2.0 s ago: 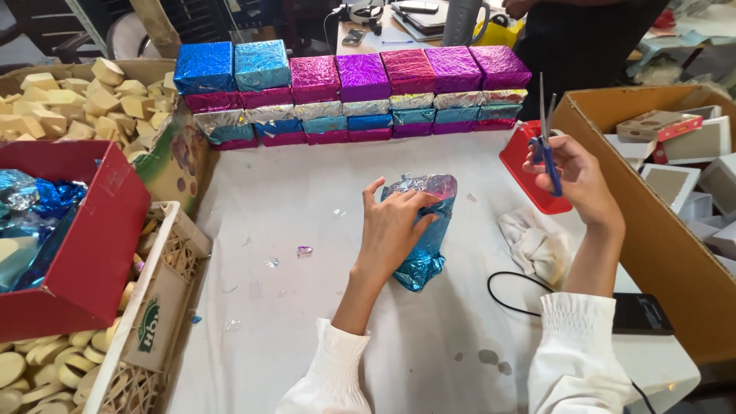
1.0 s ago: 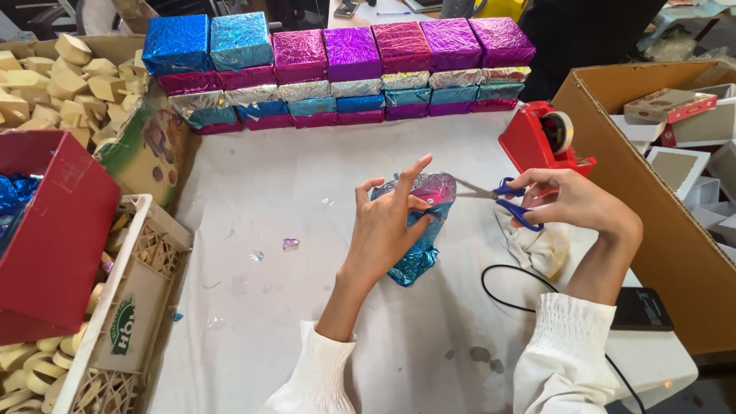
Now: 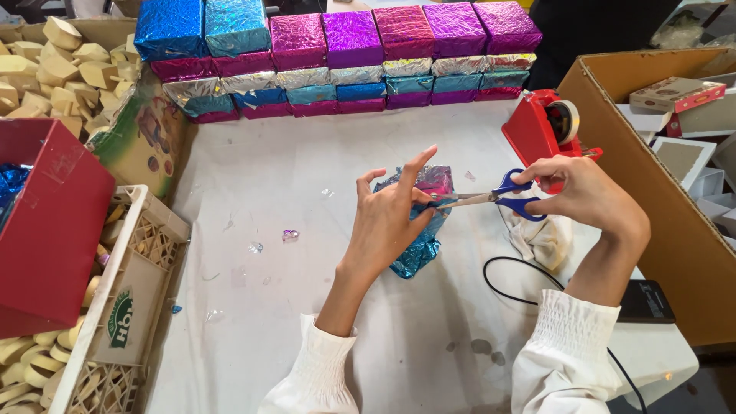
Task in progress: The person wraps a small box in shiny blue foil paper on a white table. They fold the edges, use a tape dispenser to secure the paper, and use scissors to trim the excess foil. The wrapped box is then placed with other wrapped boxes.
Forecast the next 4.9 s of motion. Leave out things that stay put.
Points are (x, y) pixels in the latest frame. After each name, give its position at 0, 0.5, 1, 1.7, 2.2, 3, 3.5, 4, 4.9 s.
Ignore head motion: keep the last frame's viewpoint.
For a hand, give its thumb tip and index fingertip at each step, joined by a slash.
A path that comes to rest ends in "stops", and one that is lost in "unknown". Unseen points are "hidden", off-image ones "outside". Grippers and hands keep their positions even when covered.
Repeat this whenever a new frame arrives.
blue-handled scissors: (492, 197) (496, 197) (507, 174) (529, 187) (542, 199) (554, 194) stops
left hand: (433, 211)/(431, 145) (432, 211)/(430, 146) (433, 213)/(432, 147) (437, 211)/(448, 183) (436, 212)/(446, 189) (461, 285)/(464, 259) unknown
right hand: (528, 214)/(517, 184) (531, 210)/(521, 180) (522, 215)/(524, 158) (562, 181)/(566, 177) (562, 182)/(566, 178) (436, 207)/(426, 172) (435, 205)/(424, 173) (435, 204)/(425, 172) (457, 220)/(447, 187)

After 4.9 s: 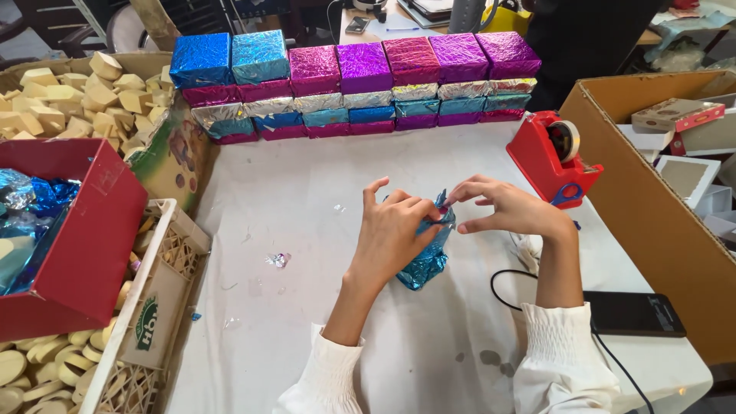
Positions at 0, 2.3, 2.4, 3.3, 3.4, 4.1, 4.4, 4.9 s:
left hand: (439, 227)/(433, 219) (412, 187)/(403, 164) (408, 184)/(401, 161) (402, 249)/(405, 222) (404, 249)/(405, 220) (411, 226)/(404, 217) (406, 219)/(392, 198) (406, 210)/(396, 200)
right hand: (457, 232)/(447, 202) (456, 235)/(447, 215) (456, 235)/(447, 215) (455, 234)/(448, 213) (455, 237)/(447, 212) (445, 226)/(442, 212) (444, 222)/(440, 209) (444, 211)/(438, 197)

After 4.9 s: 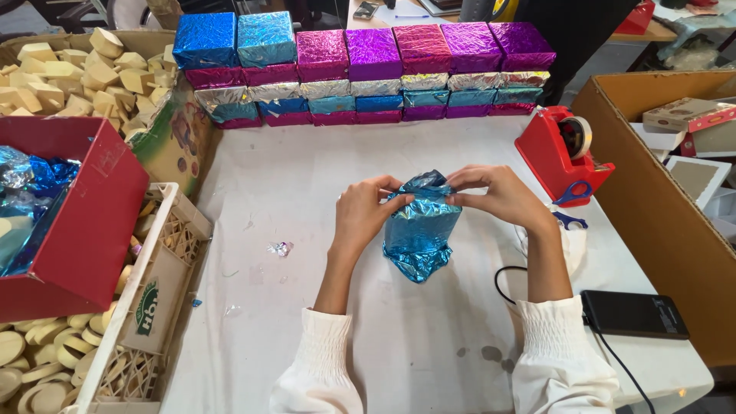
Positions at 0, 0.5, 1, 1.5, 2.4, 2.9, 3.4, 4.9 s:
left hand: (412, 201)/(402, 191) (413, 203)/(407, 189) (405, 200)/(408, 196) (419, 219)/(419, 191) (410, 197)/(412, 187) (409, 191)/(407, 189) (414, 192)/(406, 191) (418, 202)/(386, 170)
right hand: (452, 203)/(446, 189) (449, 199)/(450, 172) (452, 198)/(447, 194) (453, 195)/(449, 192) (438, 200)/(435, 192) (434, 194)/(430, 190) (434, 195)/(429, 191) (428, 204)/(423, 173)

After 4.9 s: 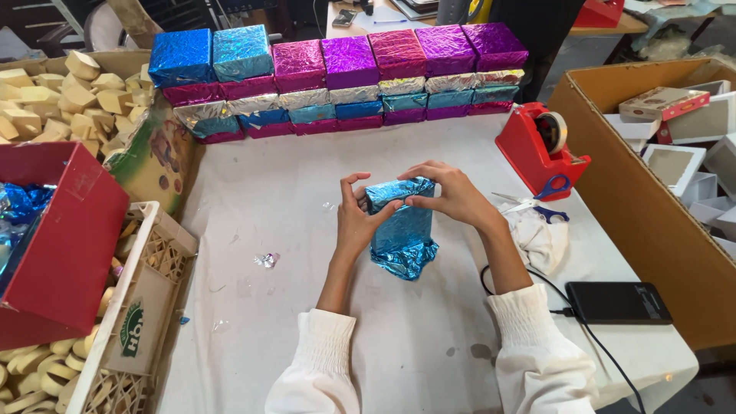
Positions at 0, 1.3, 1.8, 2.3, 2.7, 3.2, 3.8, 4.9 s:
right hand: (409, 205)/(402, 175) (581, 137)/(579, 139) (586, 154)/(605, 146) (575, 167)/(589, 172) (570, 184)/(582, 182) (505, 150)/(523, 146) (411, 196)/(425, 190) (407, 195)/(428, 205)

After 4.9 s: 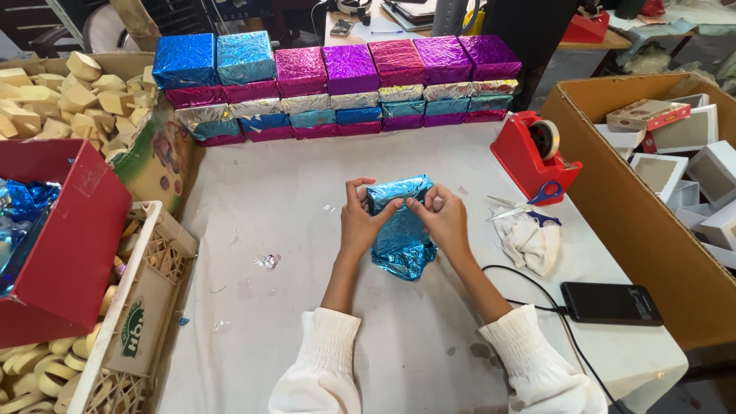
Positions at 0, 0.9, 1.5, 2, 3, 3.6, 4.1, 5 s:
small box wrapped in blue foil: (401, 225) (399, 224) (402, 229) (393, 183) (407, 212) (406, 217) (410, 216) (402, 216)
left hand: (401, 202)/(370, 182) (398, 201)/(369, 181) (405, 215)/(385, 188) (365, 174)/(349, 166) (405, 224)/(384, 190) (400, 198)/(390, 175) (439, 210)/(430, 199) (384, 205)/(378, 191)
right hand: (408, 200)/(428, 210) (415, 215)/(439, 222) (423, 216)/(438, 224) (374, 248)/(371, 230) (430, 230)/(432, 195) (425, 225)/(425, 198) (424, 229)/(422, 202) (421, 228)/(420, 202)

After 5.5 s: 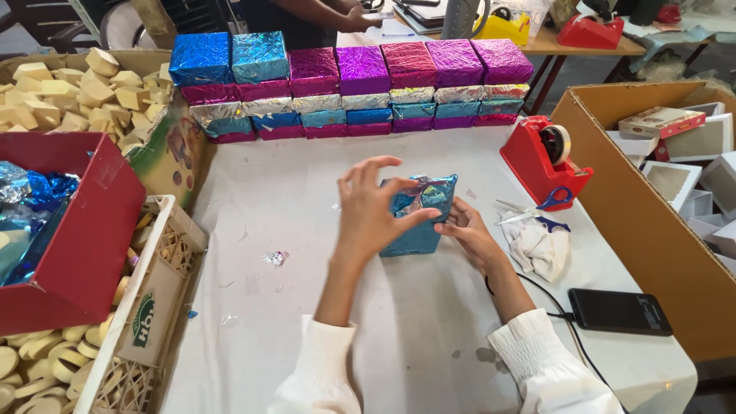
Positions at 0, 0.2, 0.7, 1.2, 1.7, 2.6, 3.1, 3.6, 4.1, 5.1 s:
left hand: (430, 211)/(411, 188) (430, 204)/(422, 198) (410, 185)/(398, 161) (417, 196)/(409, 177) (411, 187)/(410, 174) (417, 188)/(419, 170) (414, 185)/(414, 166) (429, 192)/(425, 186) (422, 187)/(418, 190) (413, 183)/(401, 180)
right hand: (436, 228)/(434, 196) (434, 229)/(433, 197) (444, 225)/(433, 194) (432, 188)/(433, 175) (431, 187)/(433, 180) (431, 173)/(440, 165) (437, 195)/(442, 175) (431, 194)/(432, 184) (434, 197)/(438, 188) (431, 194)/(439, 185)

